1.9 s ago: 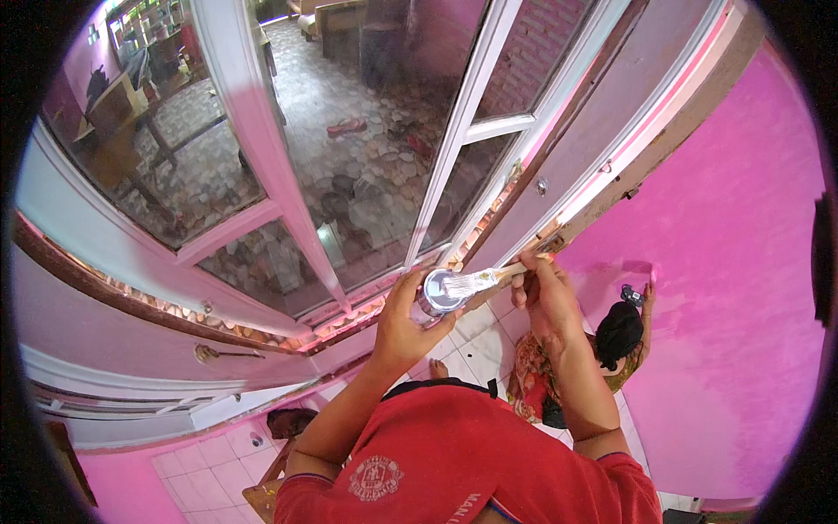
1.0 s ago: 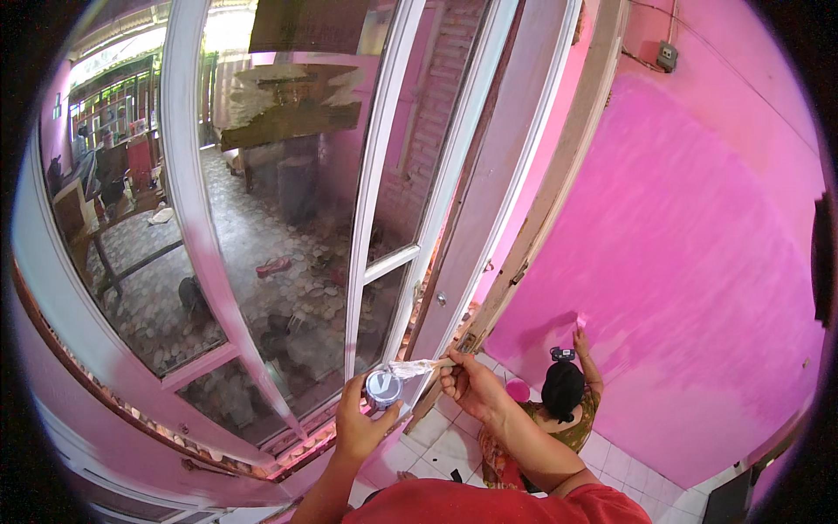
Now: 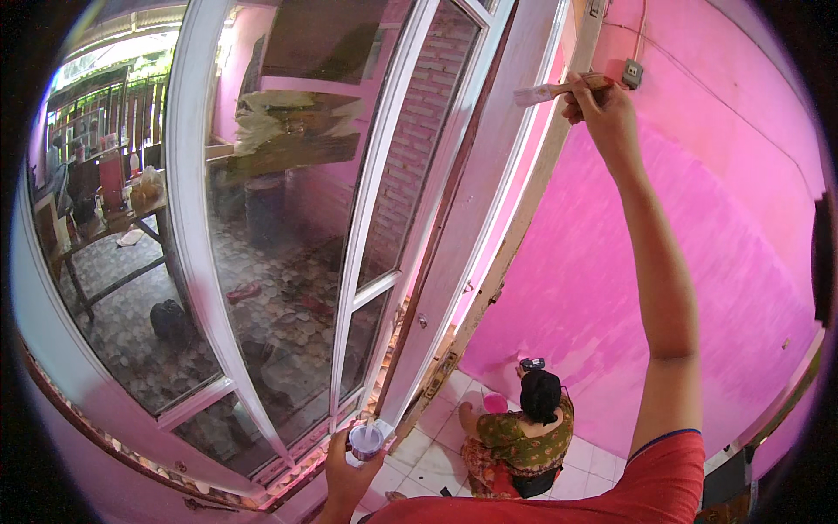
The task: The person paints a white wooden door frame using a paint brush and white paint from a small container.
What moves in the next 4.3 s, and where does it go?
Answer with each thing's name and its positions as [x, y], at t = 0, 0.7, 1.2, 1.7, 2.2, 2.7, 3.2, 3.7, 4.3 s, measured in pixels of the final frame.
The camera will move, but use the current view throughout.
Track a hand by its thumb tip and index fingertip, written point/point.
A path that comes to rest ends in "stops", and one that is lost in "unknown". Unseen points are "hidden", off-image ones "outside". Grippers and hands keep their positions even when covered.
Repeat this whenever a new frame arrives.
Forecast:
wooden-handled paint brush: [558, 89] [540, 50] [529, 100] [514, 125] [561, 2] [562, 16] [554, 29] [541, 87] [476, 239]
right hand: [578, 76]/[572, 87] [540, 54]/[544, 51] [527, 104]/[530, 100] [514, 131]/[519, 123] [561, 5]/outside [564, 24]/[560, 16] [558, 37]/[557, 27] [540, 95]/[539, 86] [485, 259]/[486, 252]

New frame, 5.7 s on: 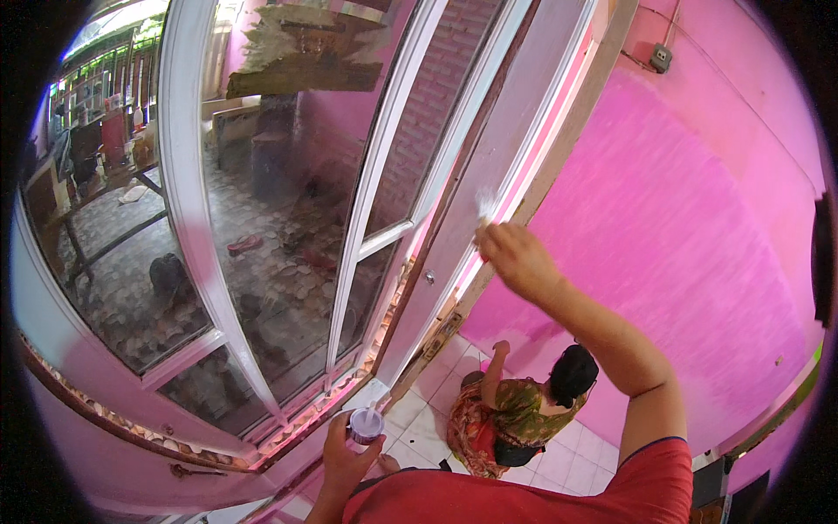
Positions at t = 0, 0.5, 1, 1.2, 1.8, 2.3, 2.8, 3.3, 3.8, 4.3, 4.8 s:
wooden-handled paint brush: [484, 220] [510, 185] [456, 276] [488, 233] [404, 367] [398, 369] [396, 371] [410, 361] [413, 370] [464, 308] [486, 236]
small can of white paint: [364, 428] [363, 428] [363, 407] [364, 401] [374, 394] [371, 396] [374, 396] [368, 393] [371, 387] [373, 389] [371, 404]
left hand: [383, 439]/[360, 417] [380, 438]/[358, 415] [380, 422]/[349, 395] [378, 415]/[350, 386] [388, 412]/[360, 378] [383, 412]/[357, 381] [389, 413]/[361, 379] [384, 409]/[357, 378] [387, 401]/[361, 367] [391, 403]/[364, 369] [387, 418]/[360, 390]
right hand: [491, 256]/[483, 244] [512, 205]/[512, 194] [460, 289]/[457, 278] [485, 250]/[483, 235] [410, 364]/[411, 365] [396, 370]/[397, 364] [392, 372]/[395, 368] [424, 341]/[420, 349] [436, 351]/[433, 360] [488, 303]/[483, 311] [487, 234]/[492, 230]

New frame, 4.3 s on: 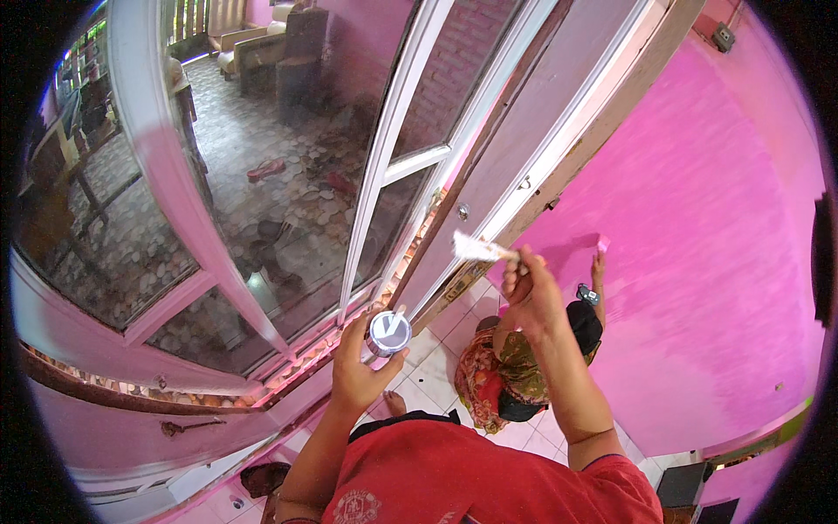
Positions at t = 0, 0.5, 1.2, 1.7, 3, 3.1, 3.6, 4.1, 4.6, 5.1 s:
wooden-handled paint brush: [498, 253] [536, 173] [496, 157] [585, 51] outside outside hidden hidden outside hidden
small can of white paint: [386, 335] [382, 352] [374, 365] [379, 367] [384, 367] [385, 368] [378, 363] stops
left hand: [404, 353]/[378, 312] [398, 368]/[371, 335] [391, 379]/[364, 351] [395, 382]/[371, 352] [400, 384]/[377, 354] [401, 384]/[378, 354] [396, 381]/[373, 353] [392, 379]/[367, 352] stops
right hand: [525, 251]/[518, 259] [537, 172]/[542, 167] [497, 188]/[496, 176] [577, 59]/[581, 49] outside outside unknown

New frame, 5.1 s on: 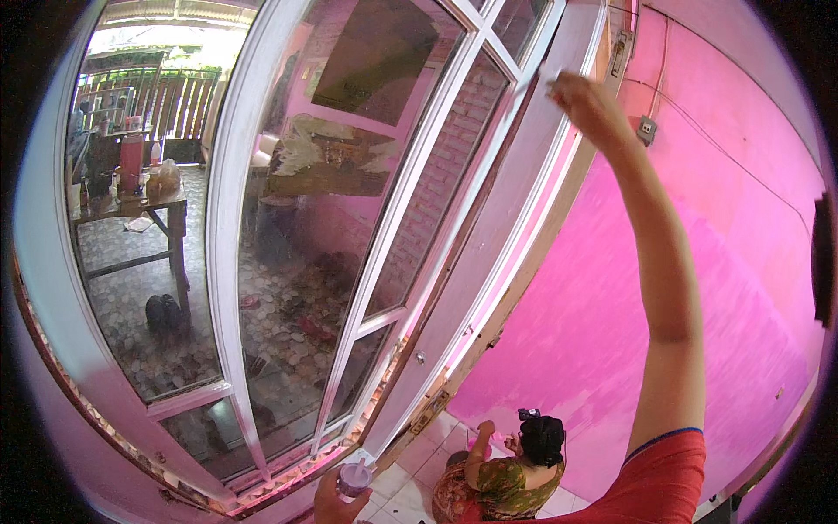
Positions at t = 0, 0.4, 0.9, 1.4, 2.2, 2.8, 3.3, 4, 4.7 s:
wooden-handled paint brush: [551, 83] [599, 44] [560, 123] [558, 162] [485, 305] [526, 224] [429, 389] [429, 392] [416, 417]
small can of white paint: [352, 481] [351, 474] [354, 468] [350, 484] [351, 493] [357, 497] [348, 498] [348, 496] [334, 504]
left hand: [365, 488]/[347, 468] [364, 482]/[343, 458] [366, 477]/[350, 455] [362, 494]/[342, 470] [367, 506]/[345, 480] [373, 510]/[351, 483] [363, 511]/[342, 485] [365, 510]/[346, 485] [352, 517]/[321, 489]
right hand: [556, 93]/[555, 82] [600, 49]/[599, 39] [567, 149]/[560, 139] [564, 163]/[565, 160] [488, 314]/[488, 308] [529, 256]/[525, 240] [437, 404]/[436, 392] [429, 413]/[430, 401] [426, 426]/[424, 417]

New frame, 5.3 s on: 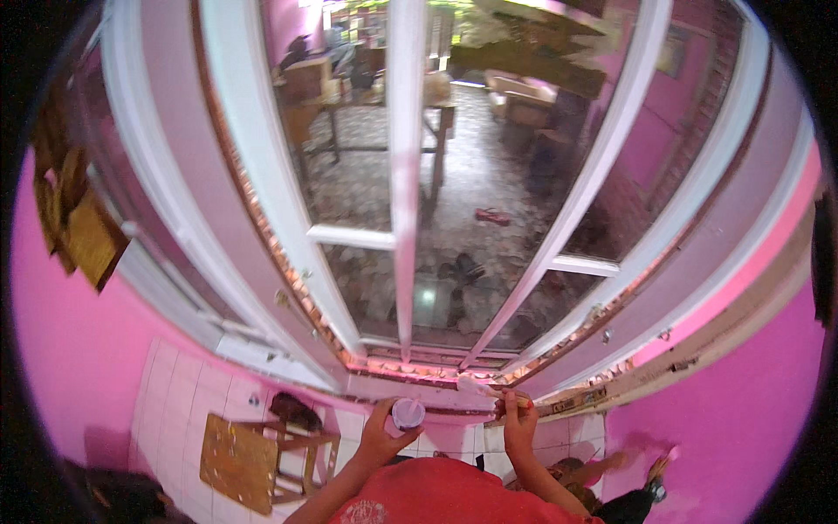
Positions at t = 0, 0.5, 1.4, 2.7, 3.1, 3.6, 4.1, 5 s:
wooden-handled paint brush: [492, 392] [450, 396] [347, 445] [267, 489] [269, 469] stops
small can of white paint: [405, 418] [392, 457] outside outside outside outside outside outside
left hand: [421, 430]/[405, 402] [411, 463]/[381, 441] outside/[303, 520] outside unknown
right hand: [511, 395]/[504, 394] [473, 389]/[467, 392] [357, 450]/[350, 442] [277, 488]/[283, 487] [279, 475]/[287, 473] stops

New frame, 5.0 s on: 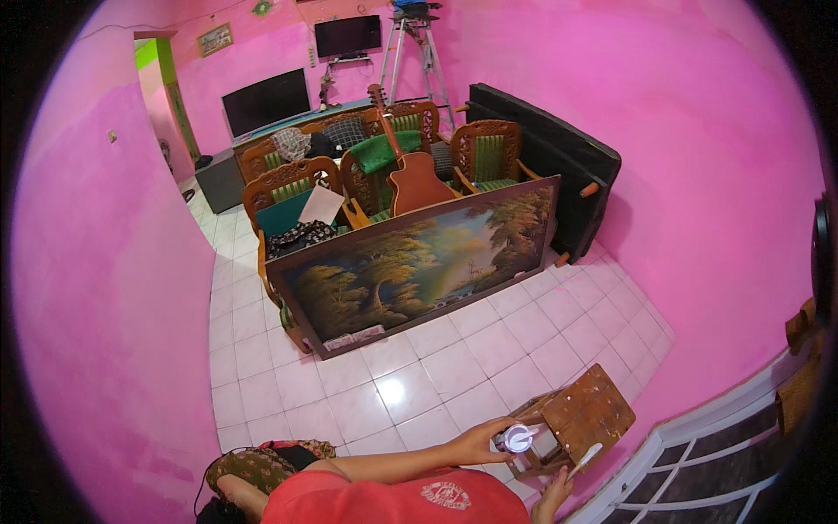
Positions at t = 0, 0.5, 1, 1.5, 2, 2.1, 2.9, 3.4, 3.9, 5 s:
wooden-handled paint brush: [580, 464] [578, 452] [578, 455] [581, 472] [574, 493] [572, 499] [556, 517] [539, 495] [543, 488] [549, 478]
small can of white paint: [515, 440] [509, 438] [511, 438] [517, 444] [517, 449] [518, 448] [497, 390] [503, 324] [509, 312] [505, 306]
left hand: [513, 456]/[521, 424] [509, 455]/[515, 420] [511, 454]/[519, 421] [514, 460]/[529, 430] [513, 464]/[532, 436] [512, 465]/[532, 437] [495, 409]/[510, 383] [506, 342]/[515, 317] [511, 329]/[519, 305] [507, 324]/[514, 300]
right hand: [567, 466]/[564, 469] [563, 455]/[561, 459] [564, 458]/[561, 463] [567, 474]/[564, 481] [556, 496]/[552, 502] [553, 501]/[549, 506] [553, 500]/[543, 502] [561, 482]/[548, 476] [570, 479]/[558, 473] [575, 469]/[565, 461]

